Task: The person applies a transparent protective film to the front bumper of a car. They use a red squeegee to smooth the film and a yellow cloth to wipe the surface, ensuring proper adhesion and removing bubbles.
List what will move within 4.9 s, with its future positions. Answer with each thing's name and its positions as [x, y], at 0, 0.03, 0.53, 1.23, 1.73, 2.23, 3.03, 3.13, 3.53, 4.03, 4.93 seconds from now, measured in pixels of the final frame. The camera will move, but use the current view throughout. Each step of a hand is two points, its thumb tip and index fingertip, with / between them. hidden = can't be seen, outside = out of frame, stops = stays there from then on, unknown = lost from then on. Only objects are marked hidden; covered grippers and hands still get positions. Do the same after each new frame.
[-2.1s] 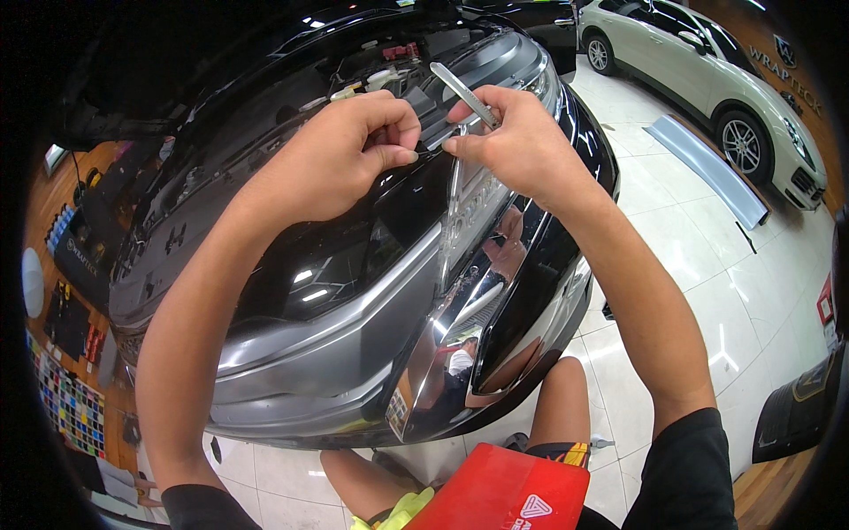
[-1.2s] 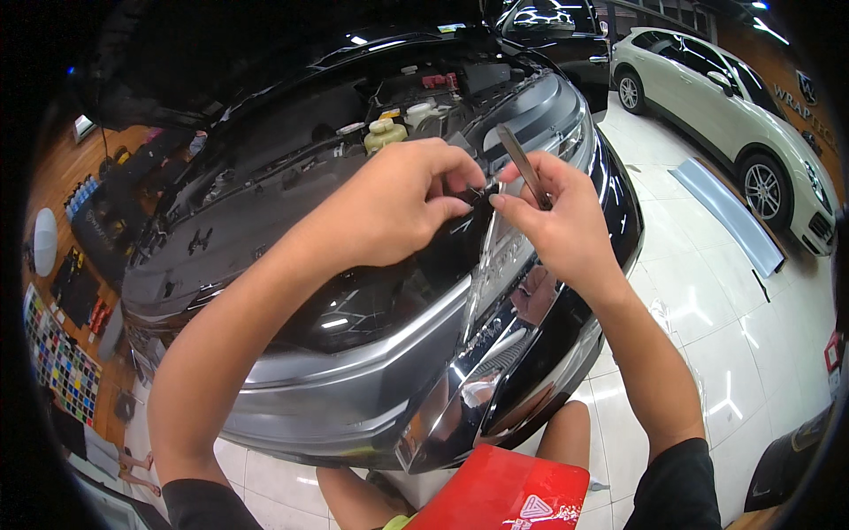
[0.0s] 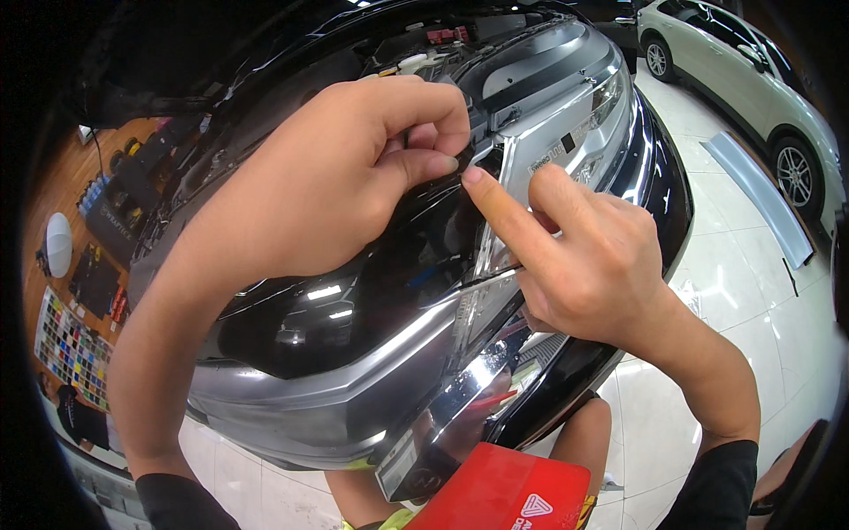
silver utility knife: [501, 276] [502, 276] [503, 274] [506, 269] [504, 272] [503, 272] [495, 282] [493, 283] [489, 297] stops
left hand: [431, 165]/[426, 154] [428, 166]/[426, 155] [417, 168]/[418, 162] [415, 171]/[412, 163] [410, 174]/[404, 169] [399, 177]/[391, 172] [452, 164]/[426, 148] [452, 160]/[424, 145] [450, 150]/[427, 135] [441, 148]/[424, 136] [423, 148]/[395, 143]
right hand: [540, 241]/[480, 174] [541, 242]/[481, 174] [521, 237]/[489, 183] [521, 239]/[488, 180] [521, 236]/[489, 181] [519, 238]/[486, 181] [521, 262]/[471, 199] [523, 262]/[469, 195] [529, 263]/[467, 190] [522, 270]/[468, 193] [521, 272]/[468, 190]

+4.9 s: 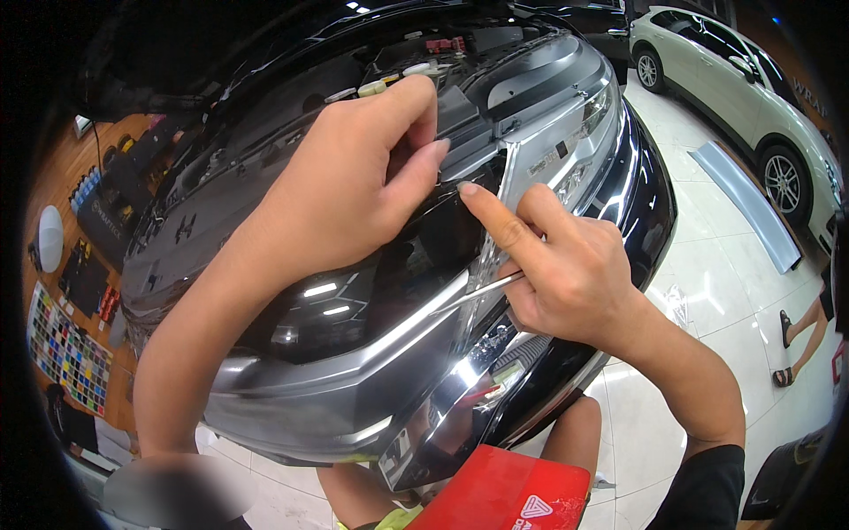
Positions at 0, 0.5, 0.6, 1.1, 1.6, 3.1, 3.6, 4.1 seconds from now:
silver utility knife: [488, 288] [486, 282] [500, 267] [380, 517] [259, 450] [273, 460] [261, 456] [263, 448]
red squeegee: [507, 493] [507, 493] [507, 493] [507, 493] [499, 471] [614, 134] [647, 222] [529, 525]
left hand: [434, 150]/[410, 145] [343, 73]/[319, 92] [274, 79]/[257, 113] outside/[385, 470] [206, 420]/[275, 438] [213, 429]/[280, 439] [222, 432]/[297, 437] [220, 420]/[305, 427]
right hand: [516, 266]/[472, 190] [514, 263]/[473, 189] [523, 261]/[497, 191] [407, 519]/[399, 496] [495, 529]/[458, 527] [617, 154]/[576, 131] [530, 343]/[468, 302] outside

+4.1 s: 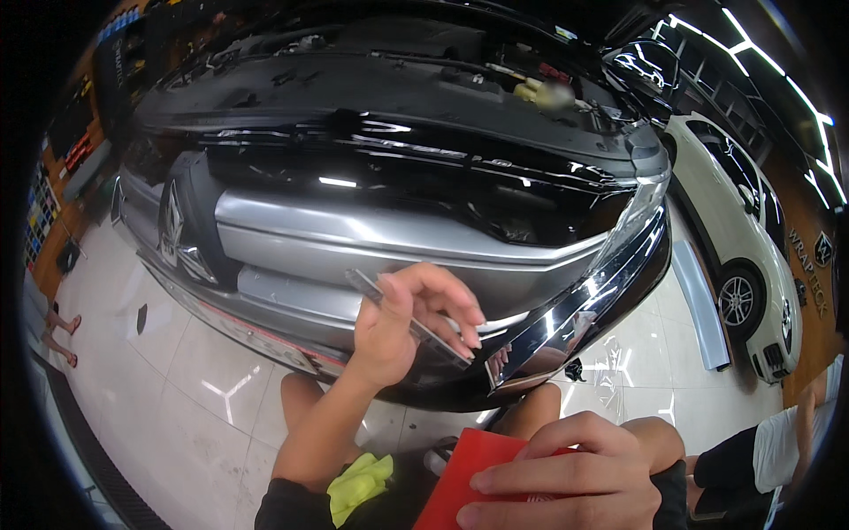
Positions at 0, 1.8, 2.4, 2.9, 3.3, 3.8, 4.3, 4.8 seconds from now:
silver utility knife: [409, 319] [432, 448] [393, 442] [363, 436] [340, 431] [336, 427] [327, 416] [319, 407]
red squeegee: [484, 488] [431, 483] stops
black rolling stool: [431, 464] [412, 474] [394, 454] [322, 433] [329, 433] [319, 439] [310, 422] [293, 405]
left hand: [374, 273]/[465, 302] [391, 470]/[383, 467] [404, 479]/[392, 476] [353, 453]/[345, 451] [344, 460]/[338, 455] [309, 471]/[304, 464] [316, 449]/[311, 445] [256, 435]/[254, 431]
right hand: outside [435, 465]/[444, 444] [432, 465]/[435, 450] [385, 456]/[389, 460] [337, 446]/[349, 438] [315, 442]/[338, 429] [320, 425]/[345, 422] [300, 412]/[328, 415]

